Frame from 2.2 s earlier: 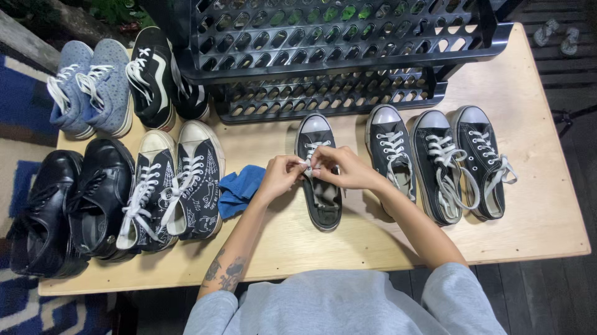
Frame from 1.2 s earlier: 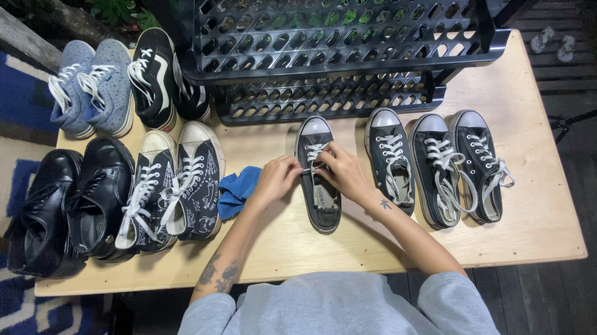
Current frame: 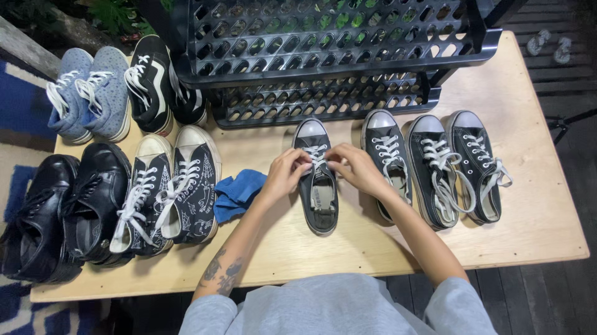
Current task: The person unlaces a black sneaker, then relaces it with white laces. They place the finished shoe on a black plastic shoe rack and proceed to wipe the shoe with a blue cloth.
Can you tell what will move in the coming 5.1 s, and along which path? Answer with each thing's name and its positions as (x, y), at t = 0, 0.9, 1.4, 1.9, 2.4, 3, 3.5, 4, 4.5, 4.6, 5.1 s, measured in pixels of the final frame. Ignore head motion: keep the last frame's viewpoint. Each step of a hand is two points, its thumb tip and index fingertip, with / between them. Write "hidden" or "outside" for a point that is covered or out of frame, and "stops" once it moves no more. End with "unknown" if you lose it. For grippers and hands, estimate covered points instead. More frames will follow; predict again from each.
left hand: (309, 166)/(307, 161) (303, 161)/(300, 166) (301, 167)/(300, 167) (277, 181)/(276, 184) (277, 179)/(277, 183) (326, 148)/(330, 150) (320, 145)/(324, 149) (319, 152)/(322, 145) (316, 156)/(328, 144) (311, 154)/(324, 141) (279, 184)/(282, 178)
right hand: (330, 165)/(330, 158) (328, 165)/(331, 164) (335, 172)/(338, 166) (363, 179)/(371, 177) (373, 166)/(381, 166) (325, 147)/(327, 131) (329, 144)/(332, 141) (327, 166)/(332, 162) (330, 143)/(321, 133) (330, 145)/(324, 138) (366, 167)/(365, 161)

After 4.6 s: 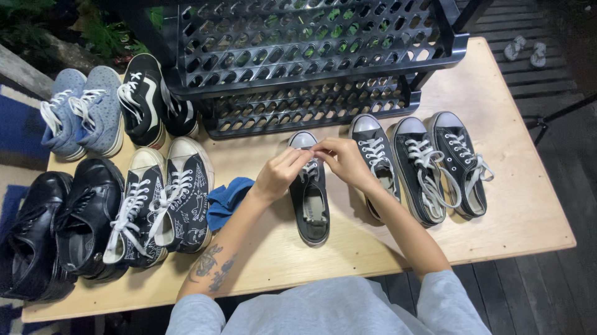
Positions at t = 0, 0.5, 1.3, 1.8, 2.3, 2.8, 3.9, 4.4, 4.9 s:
black low-top sneaker with white toe cap: (310, 189) (307, 191) (308, 191) (308, 190) (307, 193) (305, 189) (226, 46) (232, 44) (209, 30)
left hand: (299, 165)/(309, 151) (270, 196)/(273, 190) (310, 200)/(303, 194) (313, 207)/(311, 202) (323, 254)/(313, 219) (317, 248)/(302, 229) (235, 67)/(208, 20) (233, 69)/(215, 42) (302, 84)/(301, 63)
right hand: (317, 155)/(311, 149) (353, 174)/(351, 168) (321, 204)/(320, 199) (318, 193)/(324, 178) (330, 255)/(318, 211) (322, 250)/(327, 224) (241, 81)/(244, 39) (241, 81)/(236, 8) (371, 110)/(371, 89)

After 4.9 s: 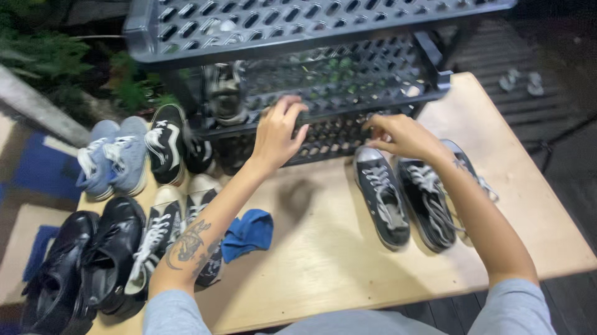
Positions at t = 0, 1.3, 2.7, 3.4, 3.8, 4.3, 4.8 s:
black low-top sneaker with white toe cap: (382, 197) (320, 203) (322, 204) (319, 205) stops
white shoelace: (378, 181) (378, 181) (319, 186) stops
left hand: (305, 127)/(303, 110) (314, 211)/(309, 211) (319, 196)/(313, 195) (317, 202)/(308, 206) (281, 166)/(288, 181) (321, 198)/(300, 197) (309, 197)/(304, 196)
right hand: (369, 147)/(368, 129) (336, 204)/(329, 189) (324, 186)/(323, 192) (324, 203)/(320, 191) (327, 184)/(329, 185) (326, 199)/(335, 188) (326, 198)/(334, 193)

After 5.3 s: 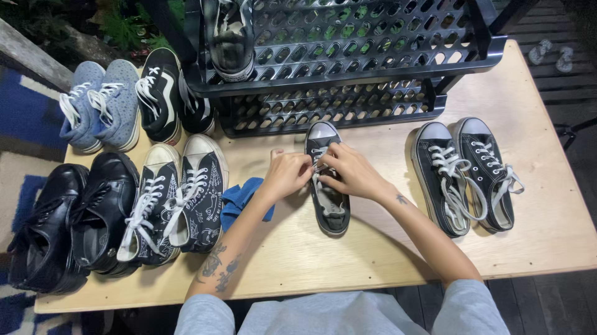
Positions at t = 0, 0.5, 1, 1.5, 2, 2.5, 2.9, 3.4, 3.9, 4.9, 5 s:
white shoelace: (321, 164) (327, 159) (323, 158) (321, 158) (324, 158) (314, 161) (331, 155) (326, 153) (320, 154) stops
left hand: (312, 169)/(308, 168) (309, 170)/(301, 173) (310, 155)/(306, 152) (309, 157)/(298, 137) (305, 165)/(298, 169) (305, 162)/(300, 166) (307, 165)/(298, 169) (315, 148)/(315, 141) (299, 147)/(307, 147) (304, 161)/(300, 163) (306, 161)/(301, 164)
right hand: (326, 179)/(326, 165) (362, 143)/(371, 147) (338, 168)/(342, 160) (331, 167)/(334, 153) (343, 165)/(340, 148) (314, 168)/(320, 161) (378, 123)/(375, 134) (342, 163)/(344, 152) (344, 164)/(342, 149) (332, 152)/(339, 147) (326, 158)/(332, 148)

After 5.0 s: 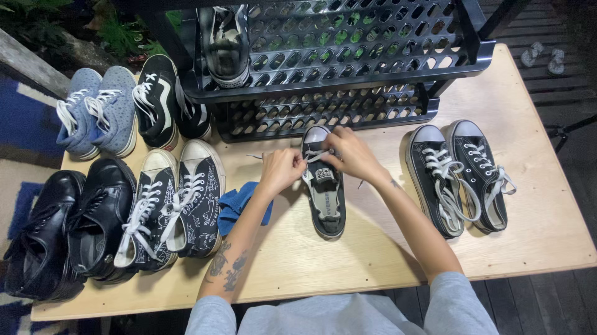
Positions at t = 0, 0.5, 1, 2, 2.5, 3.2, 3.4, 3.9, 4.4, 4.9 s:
white shoelace: (316, 156) (336, 149) (332, 152) (290, 150) (322, 146) (292, 145) (276, 153) (231, 141) (246, 161) (246, 161)
blue cloth: (240, 205) (240, 205) (240, 205) (240, 205) (240, 205) (240, 205) (240, 205) (240, 205) (256, 216) (288, 162)
left hand: (304, 163)/(299, 166) (303, 161)/(299, 164) (311, 151)/(304, 149) (250, 113)/(250, 116) (323, 146)/(306, 144) (274, 124)/(281, 127) (259, 114)/(264, 125) (237, 129)/(228, 127) (263, 210)/(247, 185) (284, 162)/(277, 146)
right hand: (324, 159)/(329, 150) (363, 127)/(362, 132) (340, 153)/(354, 146) (338, 157)/(340, 144) (337, 157)/(340, 141) (341, 158)/(339, 137) (339, 156)/(338, 136) (303, 167)/(306, 157) (312, 154)/(315, 147) (338, 159)/(342, 142)

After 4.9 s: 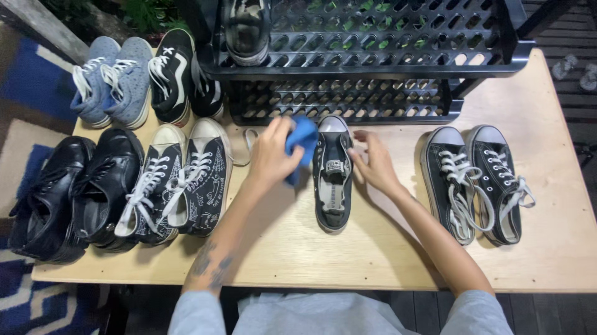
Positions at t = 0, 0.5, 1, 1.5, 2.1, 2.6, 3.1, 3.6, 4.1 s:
blue cloth: (300, 141) (331, 128) (336, 110) (341, 123) (334, 118) (345, 106) (335, 110) (347, 123) (371, 132)
left hand: (296, 147)/(291, 131) (323, 138)/(322, 107) (299, 145)/(298, 133) (339, 149)/(312, 115) (313, 152)/(314, 153) (314, 155)/(314, 157) (313, 155)/(314, 156) (313, 152)/(310, 158) (326, 140)/(314, 132)
right hand: (351, 150)/(357, 133) (348, 144)/(354, 127) (353, 116)/(351, 99) (344, 139)/(340, 120) (352, 135)/(336, 127) (358, 128)/(338, 120) (345, 125)/(327, 115) (353, 139)/(349, 119) (380, 145)/(369, 128)

